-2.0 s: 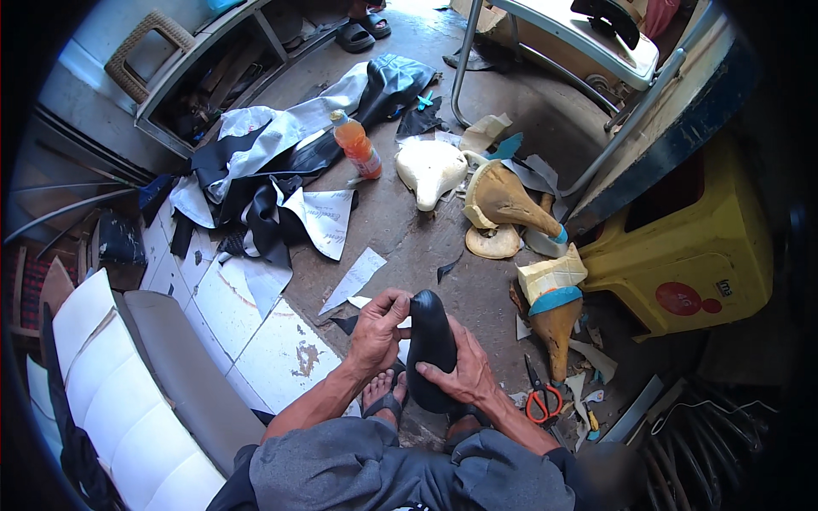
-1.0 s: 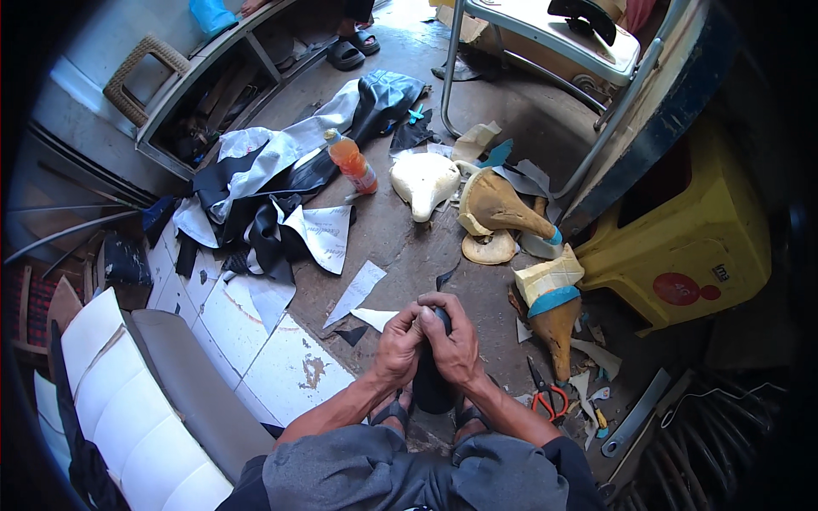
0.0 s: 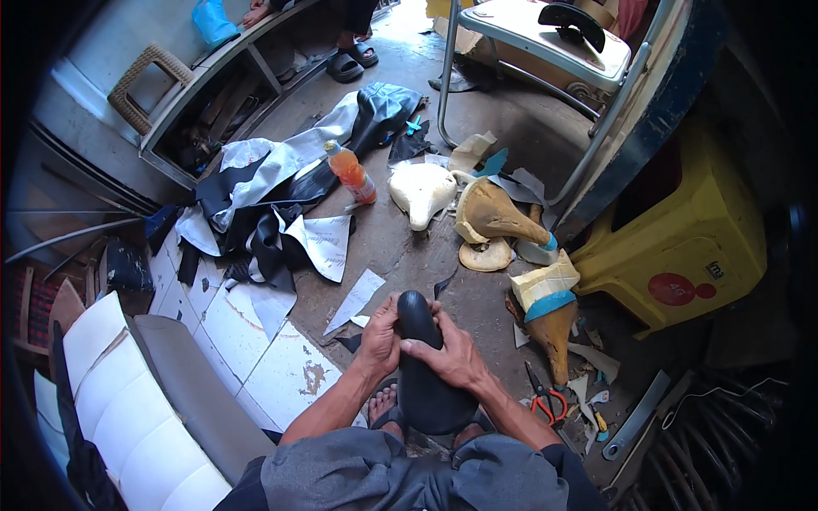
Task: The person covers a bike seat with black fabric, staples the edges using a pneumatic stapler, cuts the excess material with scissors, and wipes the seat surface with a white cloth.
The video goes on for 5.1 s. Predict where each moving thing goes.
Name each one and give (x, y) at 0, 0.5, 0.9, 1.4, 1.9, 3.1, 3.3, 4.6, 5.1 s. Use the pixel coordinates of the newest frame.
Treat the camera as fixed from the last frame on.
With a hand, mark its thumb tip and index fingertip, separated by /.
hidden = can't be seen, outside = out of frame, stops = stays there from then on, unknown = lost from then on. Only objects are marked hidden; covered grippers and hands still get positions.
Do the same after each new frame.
black textured bike seat: (427, 370) (419, 379) (418, 386) (390, 316) (383, 306) (350, 286) (385, 293) (387, 287) (391, 293)
large white fabric offcut: (362, 321) (362, 321) (362, 321) hidden hidden (441, 289) (452, 289) stops
left hand: (400, 301)/(414, 302) (423, 306)/(413, 287) (413, 298)/(411, 299) (330, 271)/(343, 282) (328, 283)/(333, 288) (267, 258)/(290, 262) (318, 250)/(335, 254) (436, 305)/(450, 293) (435, 313)/(444, 304)
right hand: (406, 346)/(425, 308) (408, 343)/(438, 315) (405, 355)/(433, 324) (391, 344)/(413, 297) (374, 348)/(383, 317) (404, 301)/(413, 288) (421, 282)/(425, 280) (518, 350)/(516, 341) (532, 451)/(541, 441)

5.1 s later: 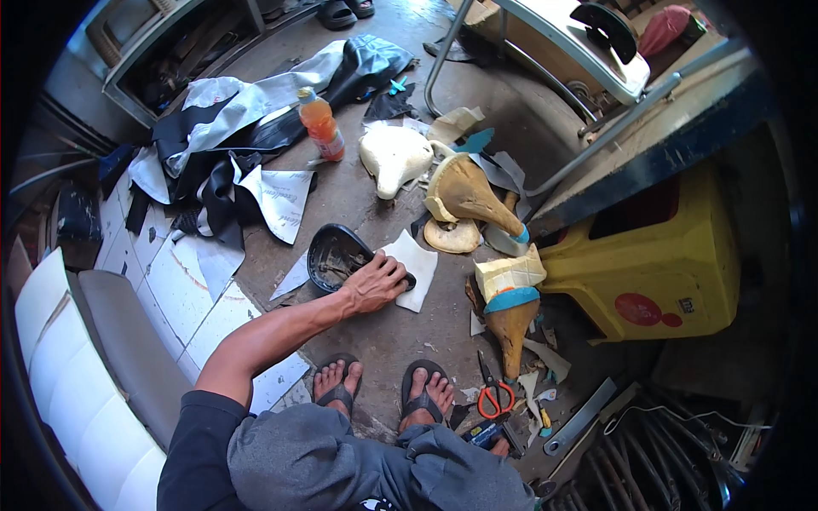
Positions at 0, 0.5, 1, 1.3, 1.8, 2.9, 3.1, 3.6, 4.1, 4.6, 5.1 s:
blue pneumatic stapler: (486, 434) (483, 432) (482, 375) (453, 330) (463, 347) (465, 334) (443, 316) (464, 339) (476, 340) stops
right hand: (477, 440)/(487, 431) (411, 385)/(416, 373) (473, 389)/(479, 377) (452, 349)/(463, 338) (458, 363)/(469, 350) (459, 356)/(473, 338) (440, 334)/(451, 334) (464, 353)/(481, 333) (410, 291)/(416, 288) (416, 285)/(416, 288) (418, 286)/(416, 290)

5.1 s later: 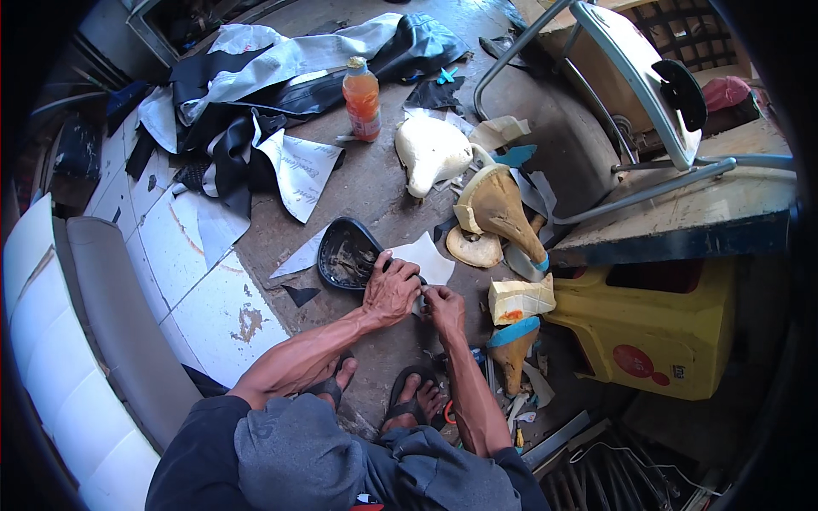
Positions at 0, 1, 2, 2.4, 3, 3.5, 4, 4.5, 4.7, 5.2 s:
blue pneumatic stapler: (477, 358) (446, 327) (438, 294) (436, 290) (464, 323) (461, 324) (457, 317) (459, 335) (451, 322) (448, 305)
left hand: (418, 291)/(417, 286) (410, 293)/(412, 288) (399, 290)/(418, 267) (397, 290)/(419, 268) (410, 290)/(409, 284) stops
right hand: (427, 289)/(424, 292) (439, 341)/(445, 343) (432, 311)/(439, 314) (424, 308)/(434, 315) (451, 336)/(460, 342) (449, 337)/(458, 341) (445, 332)/(456, 329) (450, 352)/(462, 342) (447, 338)/(454, 332) (446, 324)/(455, 322)

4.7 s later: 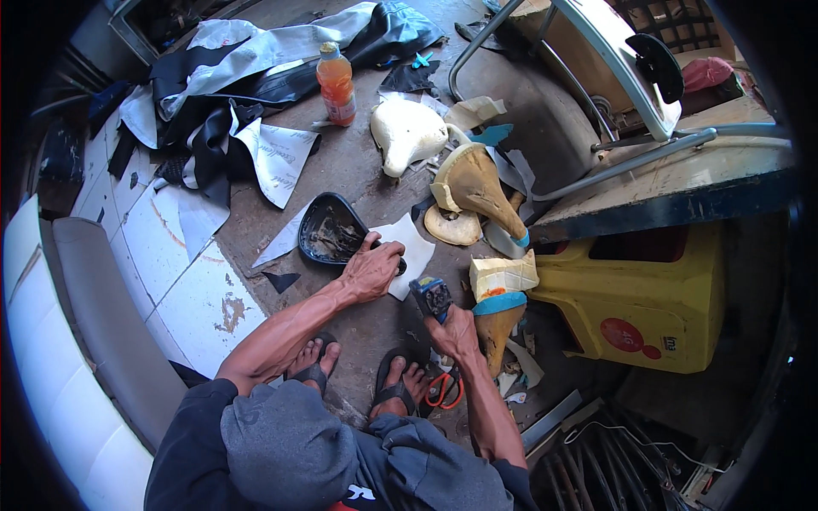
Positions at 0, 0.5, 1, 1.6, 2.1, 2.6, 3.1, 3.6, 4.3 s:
black textured bike seat: (339, 234) (338, 237) (340, 236) (339, 237) (340, 240) (340, 240) (346, 233) (397, 225) (398, 273)
blue pneumatic stapler: (432, 300) (428, 283) (440, 288) (430, 283) (426, 280) (416, 260) (432, 270) (447, 396) (451, 414)
left hand: (395, 270)/(394, 264) (395, 273)/(394, 267) (400, 271)/(395, 266) (395, 274)/(400, 267) (391, 277)/(401, 270) (386, 269)/(396, 256) (392, 270)/(408, 248) (417, 258)/(423, 212) (326, 182)/(361, 207)
right hand: (429, 318)/(438, 313) (428, 305)/(437, 303) (437, 307)/(448, 310) (431, 305)/(441, 303) (428, 304)/(438, 303) (420, 287)/(434, 291) (434, 296)/(448, 304) (453, 411)/(472, 401) (375, 268)/(416, 231)

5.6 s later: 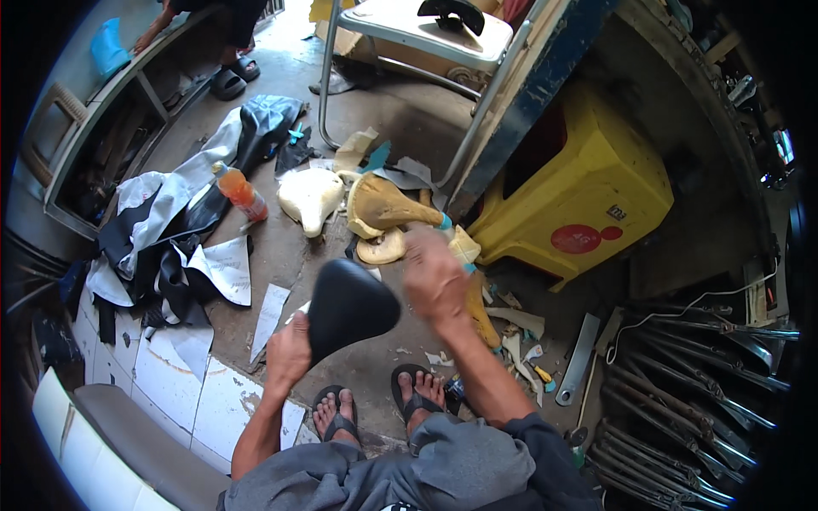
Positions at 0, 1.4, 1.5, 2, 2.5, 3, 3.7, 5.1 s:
black textured bike seat: (343, 309) (302, 290) (299, 292) (306, 286) (323, 294) (324, 285) (335, 301) (242, 283)
small white cloth strip: hidden (320, 377) (358, 288) (299, 372) (348, 256) (297, 304) (390, 378) (390, 378)
left hand: (294, 316)/(305, 331) (275, 305)/(315, 308) (276, 307)/(312, 311) (280, 308)/(323, 314) (284, 310)/(326, 310) (291, 312)/(320, 321) (284, 300)/(321, 312) (237, 325)/(257, 320)
right hand: (408, 248)/(412, 237) (348, 368)/(329, 356) (360, 317)/(346, 300) (334, 373)/(315, 364) (343, 314)/(329, 299) (319, 312)/(301, 290) (374, 262)/(377, 235) (465, 12)/outside

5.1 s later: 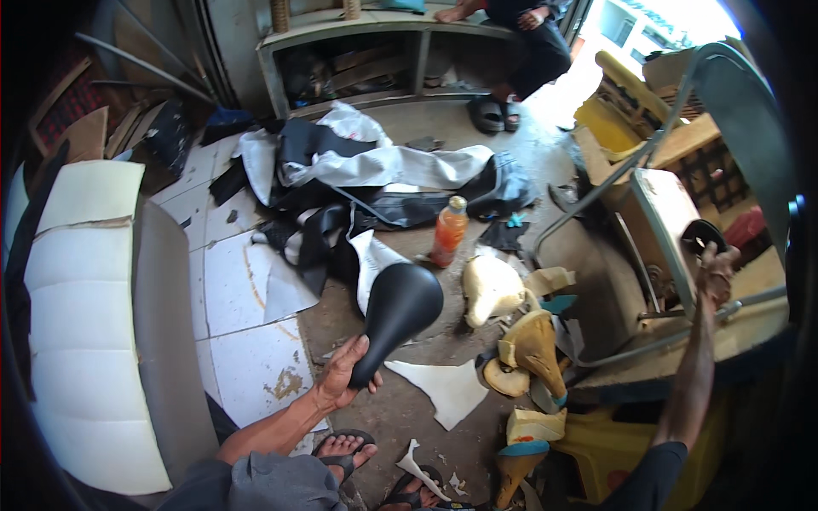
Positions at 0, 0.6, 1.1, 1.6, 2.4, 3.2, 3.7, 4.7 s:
black textured bike seat: (397, 312) (410, 308) (440, 355) (406, 338) (432, 341) (434, 340) (434, 333) (446, 371)
smaller black bike seat: (703, 243) (668, 333) (489, 393) (460, 356) (466, 354) (504, 367) (488, 372) (697, 231)
left hand: (362, 339)/(378, 348) (387, 350)/(386, 337) (419, 388)/(417, 369) (401, 372)/(401, 358) (414, 376)/(424, 360) (413, 370)/(438, 366) (415, 371)/(429, 358) (421, 401)/(437, 386)
right hand: (710, 245)/(729, 245) (675, 342)/(697, 327) (513, 384)/(509, 384) (483, 374)/(479, 377) (440, 366)/(448, 369) (477, 395)/(486, 387) (478, 398)/(474, 392) (712, 236)/(707, 246)

